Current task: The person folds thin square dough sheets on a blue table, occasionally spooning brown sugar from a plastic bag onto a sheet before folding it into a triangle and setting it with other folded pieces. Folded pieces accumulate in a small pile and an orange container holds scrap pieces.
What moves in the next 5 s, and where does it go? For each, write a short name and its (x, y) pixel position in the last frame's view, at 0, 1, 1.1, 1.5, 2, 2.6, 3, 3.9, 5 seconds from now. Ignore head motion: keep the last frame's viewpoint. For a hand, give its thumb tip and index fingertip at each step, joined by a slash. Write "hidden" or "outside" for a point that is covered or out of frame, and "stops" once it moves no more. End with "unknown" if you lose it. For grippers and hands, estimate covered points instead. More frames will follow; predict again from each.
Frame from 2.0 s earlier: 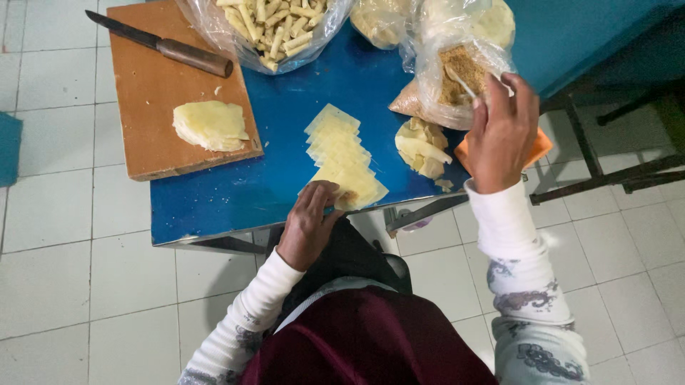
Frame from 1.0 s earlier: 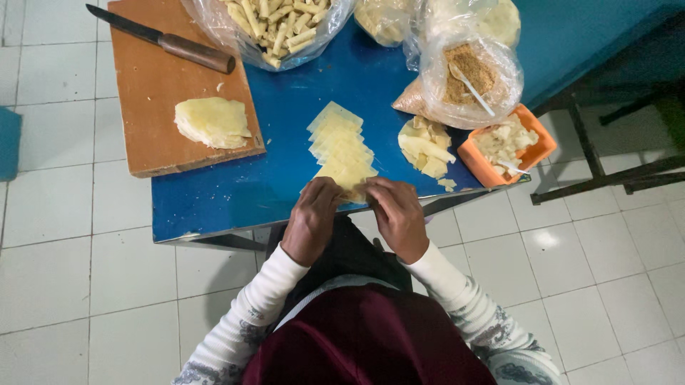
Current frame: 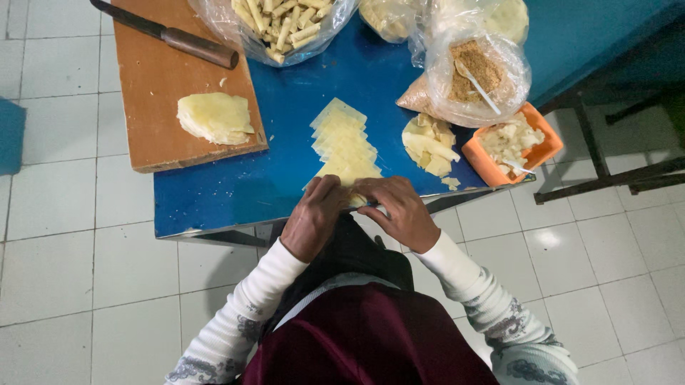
thin square dough sheet: (353, 192) (350, 190) (349, 188) (349, 188) (349, 187) (351, 183) (349, 183) (348, 175) hidden
left hand: (339, 208)/(347, 195) (339, 186)/(344, 185) (337, 188)/(340, 187) (338, 184)/(344, 181) (347, 188)/(344, 185) (344, 186)/(348, 183) (341, 188)/(344, 178) (339, 223)/(348, 192) (349, 221)/(350, 191)
right hand: (358, 212)/(361, 190) (359, 188)/(357, 180) (357, 194)/(360, 181) (355, 195)/(358, 186) (353, 191)/(358, 184) (355, 186)/(357, 178) (358, 189)/(357, 178) (371, 182)/(350, 153) outside

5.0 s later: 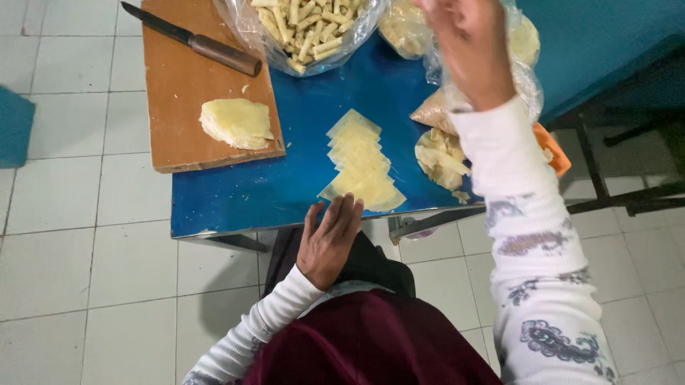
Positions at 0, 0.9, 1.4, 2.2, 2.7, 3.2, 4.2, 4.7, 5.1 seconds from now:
white plastic spoon: hidden (491, 114) (499, 113) (494, 114) (402, 186) (383, 197) (490, 103) stops
left hand: (355, 230)/(358, 200) (345, 195)/(342, 194) (345, 195)/(343, 194) (344, 193)/(344, 188) (343, 193)/(343, 183) (356, 193)/(351, 174) (361, 213)/(359, 182) (360, 205)/(363, 186) (361, 203)/(366, 192)
right hand: (447, 8)/(442, 5) (506, 132)/(507, 124) (519, 136)/(517, 126) (514, 135)/(512, 125) (434, 199)/(425, 195) (422, 212)/(415, 203) (403, 197)/(407, 183) (397, 199)/(393, 189) (383, 206)/(382, 195)

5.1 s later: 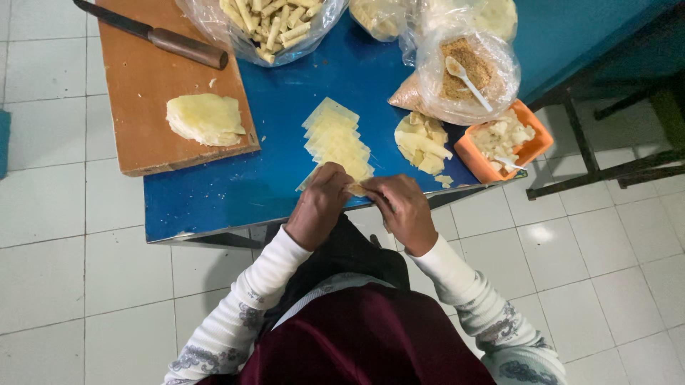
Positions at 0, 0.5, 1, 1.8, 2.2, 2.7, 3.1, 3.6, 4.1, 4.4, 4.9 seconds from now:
white plastic spoon: (468, 83) (468, 83) (468, 83) (468, 83) (468, 83) (468, 83) (468, 82) (468, 81) (469, 93) (482, 87) (369, 175)
thin square dough sheet: (354, 184) (354, 183) (354, 183) (353, 176) (356, 155) (361, 128) hidden hidden hidden hidden hidden
left hand: (346, 194)/(350, 182) (347, 179)/(348, 177) (352, 179)/(349, 178) (346, 192)/(346, 176) (353, 212)/(353, 183) (353, 209)/(354, 182) (347, 210)/(354, 184) (322, 191)/(313, 182) (322, 191)/(313, 184) (319, 185)/(314, 187) (319, 189)/(310, 179)
right hand: (369, 195)/(368, 184) (364, 181)/(360, 173) (360, 188)/(362, 179) (376, 185)/(363, 162) (382, 161)/(358, 124) (359, 121)/(352, 87) (415, 8)/outside (487, 105)/(492, 95) (491, 110)/(490, 105) (510, 112)/(503, 108) (402, 180)/(393, 180)

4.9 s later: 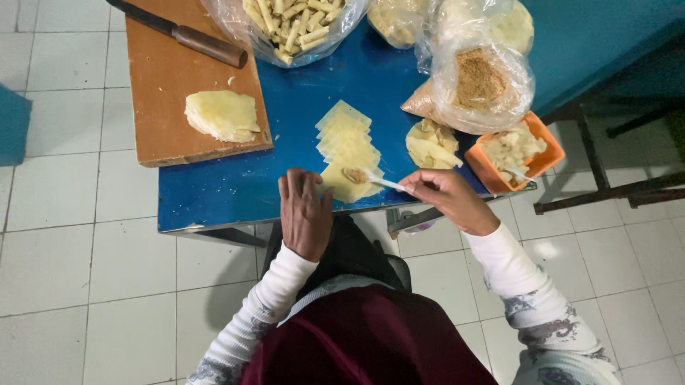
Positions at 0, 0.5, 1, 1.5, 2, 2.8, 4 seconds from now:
white plastic spoon: (377, 180) (363, 186) (406, 159) (491, 90) stops
left hand: (327, 191)/(319, 180) (320, 189)/(317, 186) (324, 183)/(324, 177) (337, 198)/(331, 176) (337, 200)/(336, 178) (342, 208)/(338, 180) (331, 174)/(332, 178)
right hand: (410, 186)/(401, 186) (396, 193)/(391, 186) (446, 178)/(442, 169) (400, 168)/(398, 158) (375, 183)/(377, 178) (366, 195)/(358, 184) (352, 187)/(354, 181)

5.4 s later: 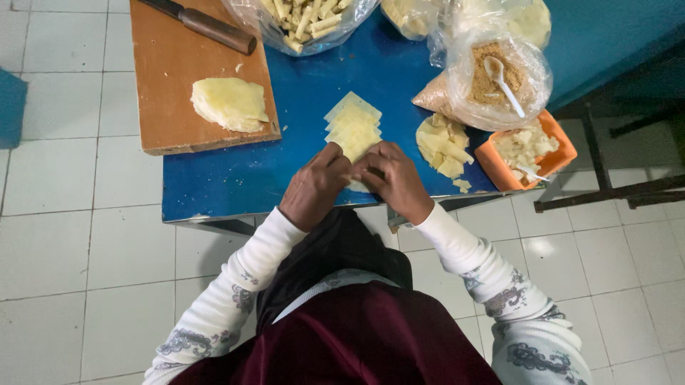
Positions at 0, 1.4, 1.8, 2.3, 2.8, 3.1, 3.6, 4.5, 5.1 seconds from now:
white plastic spoon: (504, 87) (504, 87) (504, 87) (504, 87) (504, 87) (501, 88) (499, 92) (409, 148) (378, 178)
thin square dough sheet: (353, 169) (350, 163) (360, 144) (348, 137) hidden hidden hidden hidden hidden
left hand: (348, 178)/(344, 173) (343, 167)/(338, 160) (357, 205)/(351, 174) (357, 207)/(352, 177) (355, 205)/(351, 176) (338, 183)/(328, 167) (333, 176)/(331, 175) (335, 175)/(334, 169) (342, 172)/(338, 156)
right hand: (357, 175)/(356, 169) (359, 174)/(353, 158) (365, 159)/(350, 134) (344, 139)/(330, 108) unknown

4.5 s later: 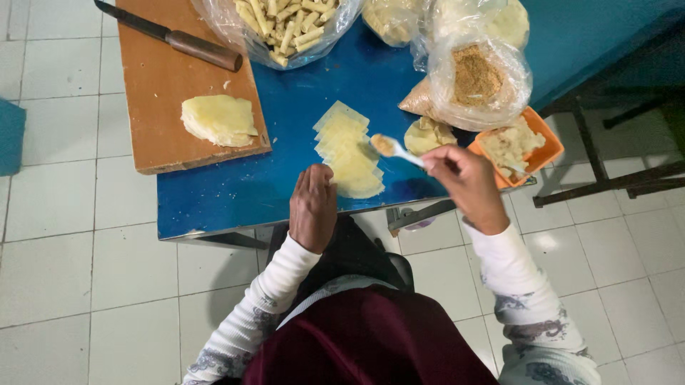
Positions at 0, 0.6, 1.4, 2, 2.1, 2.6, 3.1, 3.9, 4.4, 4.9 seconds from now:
white plastic spoon: (400, 152) (371, 183) (491, 87) (473, 89) stops
left hand: (329, 183)/(327, 177) (336, 179)/(331, 164) (342, 185)/(338, 164) (345, 202)/(345, 172) (346, 202)/(347, 172) (351, 205)/(351, 175) (344, 182)/(347, 178) (352, 181)/(349, 177) (348, 172)/(347, 172) (350, 180)/(348, 167)
right hand: (431, 162)/(427, 159) (399, 195)/(397, 188) (505, 107)/(504, 103) (380, 190)/(388, 183) (380, 188)/(386, 182) (373, 196)/(370, 186) (368, 173)/(370, 170) (360, 185)/(363, 178) (360, 181)/(364, 172) (376, 187)/(362, 165)

